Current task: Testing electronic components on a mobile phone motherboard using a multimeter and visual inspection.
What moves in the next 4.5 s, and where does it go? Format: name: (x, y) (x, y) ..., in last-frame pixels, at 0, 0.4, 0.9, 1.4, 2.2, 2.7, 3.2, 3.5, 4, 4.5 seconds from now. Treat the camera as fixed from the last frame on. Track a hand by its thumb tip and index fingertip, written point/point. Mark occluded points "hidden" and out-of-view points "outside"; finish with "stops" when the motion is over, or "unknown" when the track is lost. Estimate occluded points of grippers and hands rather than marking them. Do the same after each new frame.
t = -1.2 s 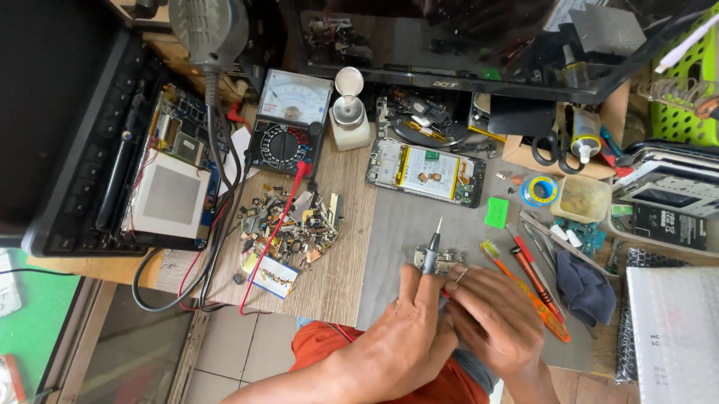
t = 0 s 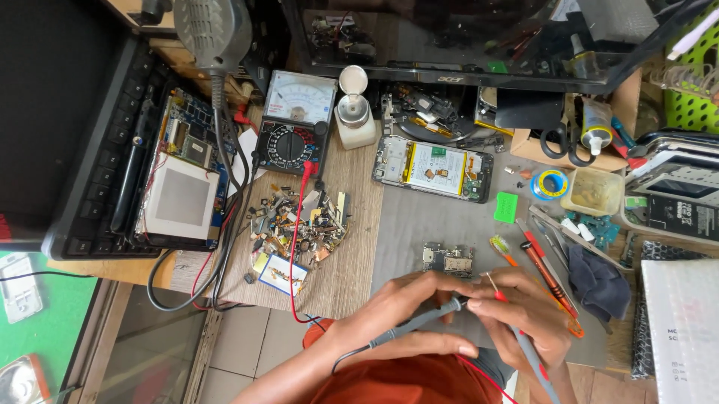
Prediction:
grey multimeter probe with black lead: (413, 323) (392, 304) (395, 300) (398, 302) (396, 303) (396, 305) (398, 305) (389, 301) (387, 288) (412, 301)
grey multimeter probe with red lead: (528, 350) (540, 339) (518, 338) (511, 336) (510, 330) (509, 330) (518, 329) (540, 317) (580, 320) (546, 315)
left hand: (465, 356)/(477, 292) (441, 285)/(451, 262) (443, 280)/(442, 263) (447, 285)/(448, 271) (445, 282)/(445, 270) (446, 286)/(449, 275) (444, 284)/(445, 273) (435, 274)/(433, 260) (426, 260)/(424, 248) (448, 280)/(446, 251)
right hand: (477, 306)/(473, 302) (513, 300)/(500, 264) (488, 309)/(470, 286) (477, 301)/(460, 288) (480, 294)/(464, 278) (473, 294)/(458, 279) (488, 289)/(474, 272) (545, 321)/(505, 269) (538, 281)/(567, 282) (529, 279)/(514, 253)

